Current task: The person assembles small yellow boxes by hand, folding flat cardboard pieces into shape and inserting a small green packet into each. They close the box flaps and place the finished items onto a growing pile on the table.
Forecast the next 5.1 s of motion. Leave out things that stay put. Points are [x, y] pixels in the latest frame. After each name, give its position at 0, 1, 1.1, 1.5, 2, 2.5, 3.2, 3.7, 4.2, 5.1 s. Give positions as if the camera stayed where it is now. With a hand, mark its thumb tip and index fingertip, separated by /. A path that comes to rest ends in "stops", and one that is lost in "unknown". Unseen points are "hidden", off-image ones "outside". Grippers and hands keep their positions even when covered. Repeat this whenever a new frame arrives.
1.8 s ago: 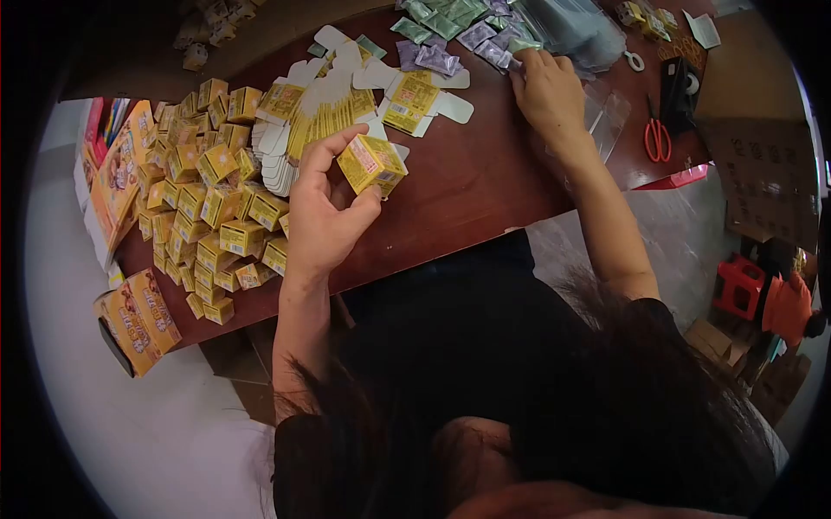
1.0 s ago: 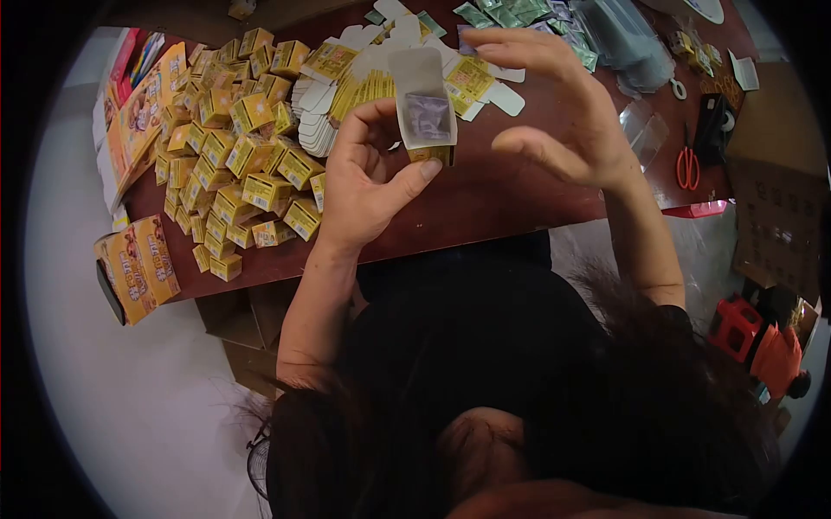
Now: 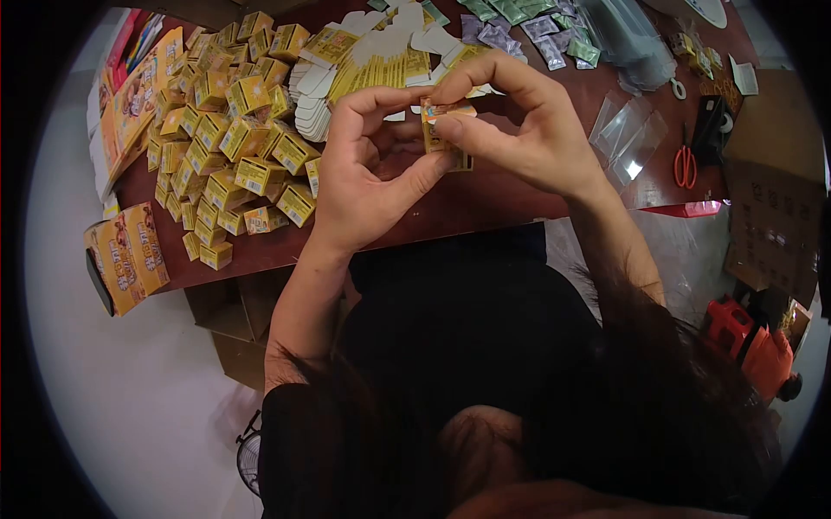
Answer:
small yellow box: [447, 132] [320, 176] [305, 174] [290, 174] stops
small yellow box: [327, 44] [327, 44] [327, 44] [327, 44] [365, 62] [380, 68] [387, 111] [420, 111] [426, 108] [425, 99]
left hand: [450, 161]/[409, 93] [326, 202]/[310, 175] [311, 202]/[297, 177] [309, 199]/[285, 176] [381, 126]/[345, 94] [323, 90]/[315, 76] [290, 141]/[416, 66] [428, 147]/[371, 54] [428, 127]/[413, 85] [421, 103]/[385, 59]
right hand: [445, 125]/[445, 102] [341, 193]/[322, 153] [329, 192]/[309, 155] [354, 108]/[367, 25] [385, 109]/[349, 66] [380, 100]/[349, 40] [404, 177]/[386, 19] [439, 169]/[404, 25] [445, 114]/[424, 80] [426, 67]/[425, 51]

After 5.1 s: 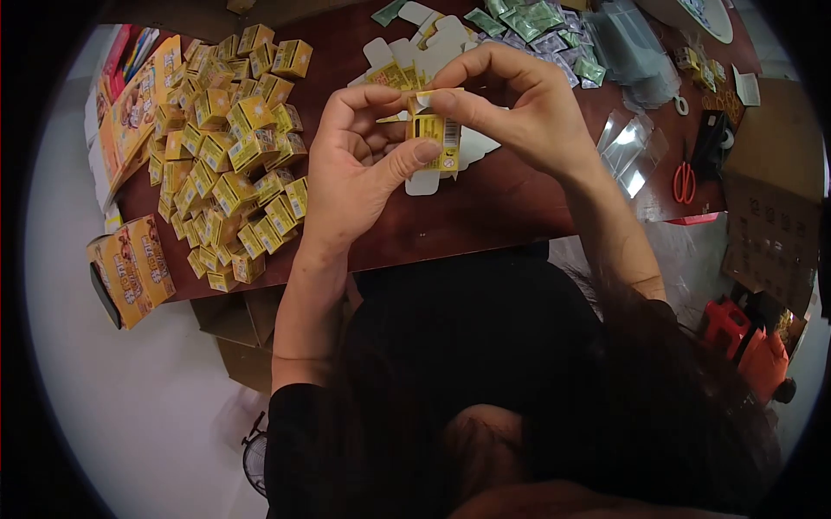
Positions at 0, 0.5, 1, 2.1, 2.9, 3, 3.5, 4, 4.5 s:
small yellow box: [435, 136] [441, 133] [399, 110] [426, 144] [423, 132] [422, 134] [393, 143] [396, 153] [329, 114]
small purple packet: hidden hidden [521, 55] [428, 130] hidden hidden hidden hidden hidden
left hand: [432, 145]/[395, 94] [442, 148]/[415, 97] [394, 124]/[372, 89] [424, 164]/[416, 121] [421, 146]/[382, 88] [422, 147]/[391, 93] [402, 171]/[368, 111] [393, 179]/[380, 121] [327, 117]/[315, 74]
right hand: [438, 109]/[436, 89] [472, 129]/[458, 104] [539, 60]/[534, 47] [446, 159]/[425, 109] [425, 107]/[419, 87] [424, 106]/[419, 93] [421, 181]/[392, 108] [422, 189]/[395, 115] [520, 87]/[531, 46]

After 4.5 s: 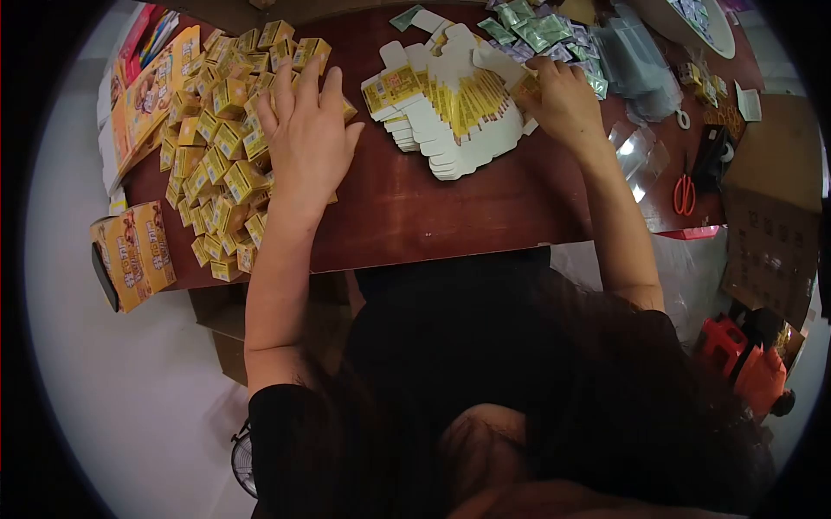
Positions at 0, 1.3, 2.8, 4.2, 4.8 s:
small yellow box: [528, 91] [436, 142] [432, 131] [431, 126] [418, 107]
left hand: [344, 113]/[335, 71] [401, 172]/[432, 93] [444, 167]/[421, 111] [434, 141]/[403, 87] [421, 131]/[398, 88]
right hand: [528, 96]/[540, 57] [439, 135]/[416, 65] [458, 155]/[448, 71] [452, 105]/[441, 76] [494, 39]/[475, 17]

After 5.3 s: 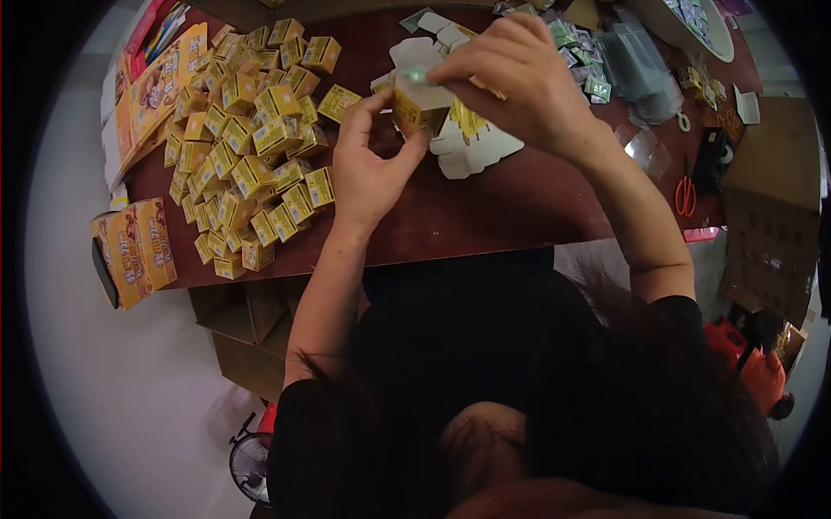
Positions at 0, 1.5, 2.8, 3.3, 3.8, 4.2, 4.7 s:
small yellow box: [421, 106] [440, 137] [405, 152] [355, 127] [327, 132] stops
small yellow box: [386, 83] [386, 83] [386, 83] [386, 83] [390, 82] [399, 131] [437, 127]
left hand: [424, 133]/[393, 92] [438, 152]/[411, 96] [418, 186]/[392, 127] [372, 149]/[336, 114] [363, 146]/[318, 110] [374, 137]/[416, 92] [442, 164]/[424, 118]
right hand: [459, 85]/[445, 72] [448, 122]/[435, 95] [415, 136]/[412, 123] [411, 111]/[387, 54] [413, 125]/[371, 51] [436, 194]/[393, 56] [454, 165]/[433, 87]

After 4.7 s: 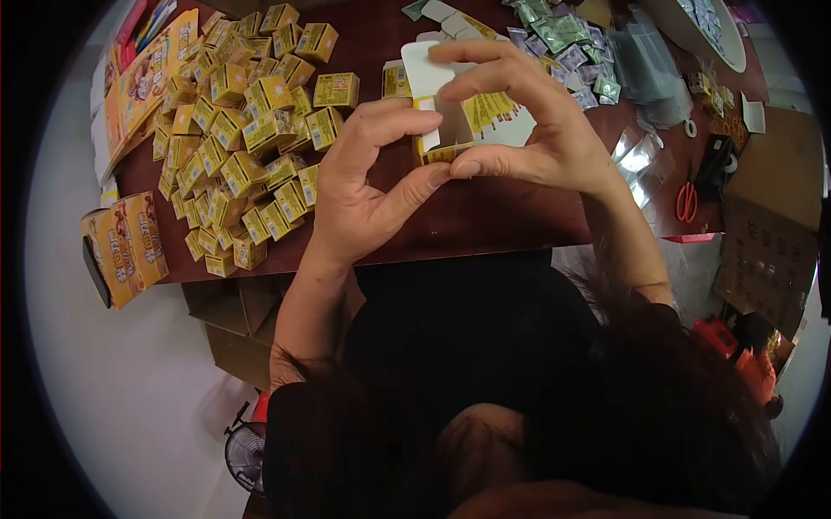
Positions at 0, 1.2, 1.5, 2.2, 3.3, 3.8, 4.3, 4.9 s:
small purple packet: hidden hidden hidden [552, 83] [455, 127] hidden hidden hidden
left hand: [447, 172]/[429, 122] [447, 147]/[406, 91] [451, 146]/[410, 89] [434, 147]/[420, 88] [455, 171]/[432, 110] [462, 163]/[398, 78] [451, 161]/[394, 72] [446, 167]/[397, 87]
right hand: [460, 175]/[441, 88] [446, 115]/[451, 106] [459, 123]/[453, 103] [560, 96]/[556, 69] [473, 171]/[473, 101] [466, 157]/[456, 109] [455, 125]/[458, 113] [447, 118]/[442, 95]

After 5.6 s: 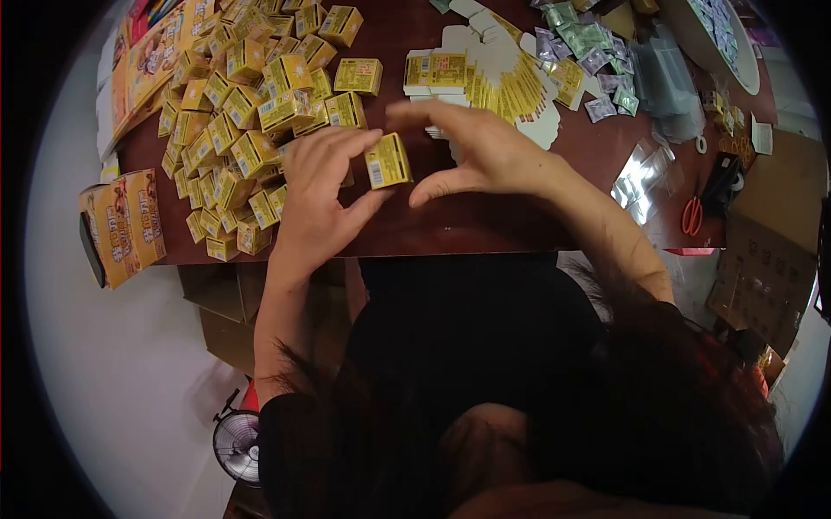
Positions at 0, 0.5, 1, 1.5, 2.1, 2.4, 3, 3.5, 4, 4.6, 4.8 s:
small yellow box: [387, 161] [366, 153] hidden hidden hidden hidden hidden hidden hidden hidden hidden
small yellow box: [436, 70] [426, 69] [471, 131] [480, 141] [479, 129] [480, 127] [486, 105] [466, 101] [468, 98] [499, 130] [489, 115]
small green packet: hidden hidden hidden hidden hidden hidden hidden hidden [574, 50] [518, 123] [490, 99]
left hand: [389, 196]/[384, 137] [385, 139]/[335, 83] [471, 159]/[442, 70] [473, 166]/[468, 118] [482, 152]/[447, 87] [482, 150]/[449, 84] [487, 136]/[456, 72] [463, 130]/[448, 70] [475, 127]/[443, 73] [493, 157]/[481, 94] [488, 147]/[471, 79]
right hand: [419, 201]/[397, 110] [436, 101]/[424, 20] [488, 193]/[485, 32] [499, 161]/[483, 116] [489, 116]/[486, 90] [486, 118]/[483, 91] [507, 131]/[499, 110] [557, 50]/[566, 34] [588, 52]/[585, 40] [539, 124]/[527, 93] [533, 118]/[531, 72]

